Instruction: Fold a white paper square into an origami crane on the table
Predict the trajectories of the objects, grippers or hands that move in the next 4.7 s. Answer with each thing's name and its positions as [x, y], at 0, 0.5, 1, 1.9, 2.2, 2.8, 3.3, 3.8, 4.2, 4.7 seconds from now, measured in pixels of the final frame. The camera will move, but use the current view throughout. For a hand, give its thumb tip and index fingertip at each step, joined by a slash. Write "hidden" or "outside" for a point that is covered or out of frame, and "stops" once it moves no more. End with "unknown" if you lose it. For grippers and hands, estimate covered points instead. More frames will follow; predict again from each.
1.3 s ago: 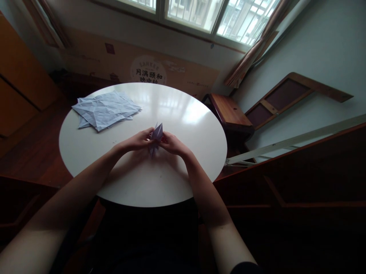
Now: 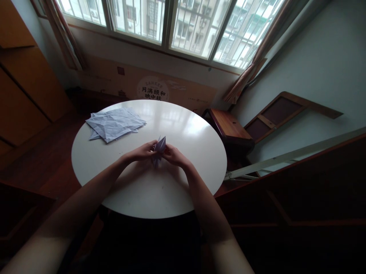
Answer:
partly folded white paper crane: [160, 149] [160, 149] [160, 149] [161, 146] [159, 145] [162, 143] [167, 137] [159, 138] [157, 141] [157, 141]
left hand: [162, 154]/[162, 149] [162, 153]/[162, 149] [162, 153]/[162, 150] [162, 149]/[161, 144] [161, 147]/[160, 143] [158, 145]/[160, 131] [161, 145]/[162, 141] [159, 137]/[161, 138] [157, 137]/[152, 127] [158, 139]/[156, 130]
right hand: [160, 154]/[158, 149] [159, 154]/[158, 149] [159, 154]/[158, 149] [163, 144]/[165, 145] [161, 146]/[164, 143] [162, 145]/[164, 142] [164, 142]/[167, 141] [162, 146]/[159, 140] [161, 147]/[158, 143] [164, 145]/[161, 138]

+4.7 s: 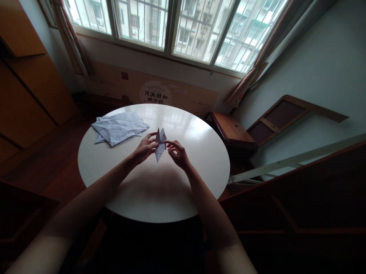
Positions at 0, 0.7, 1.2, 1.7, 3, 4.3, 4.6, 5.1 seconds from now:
partly folded white paper crane: [160, 145] [171, 143] [166, 145] [165, 145] [165, 149] stops
left hand: [161, 143]/[159, 134] [166, 145]/[169, 145] [166, 147]/[162, 137] [165, 147]/[163, 144] [166, 150]/[158, 131] [169, 150]/[166, 156] [168, 151]/[165, 156] [167, 150]/[162, 158]
right hand: [167, 149]/[164, 142] [166, 147]/[172, 134] [169, 144]/[170, 139] [168, 146]/[167, 144] [166, 146]/[165, 146] [168, 146]/[166, 154] [167, 146]/[168, 157] [166, 147]/[161, 158]

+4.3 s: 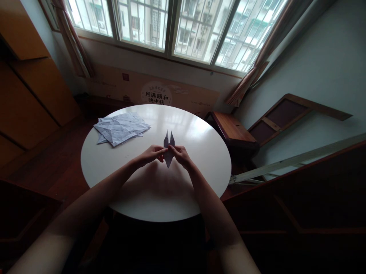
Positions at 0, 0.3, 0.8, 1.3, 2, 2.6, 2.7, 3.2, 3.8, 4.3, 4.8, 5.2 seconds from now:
right hand: [169, 145]/[167, 154] [169, 145]/[169, 156] [168, 146]/[163, 158] [165, 149]/[166, 158] stops

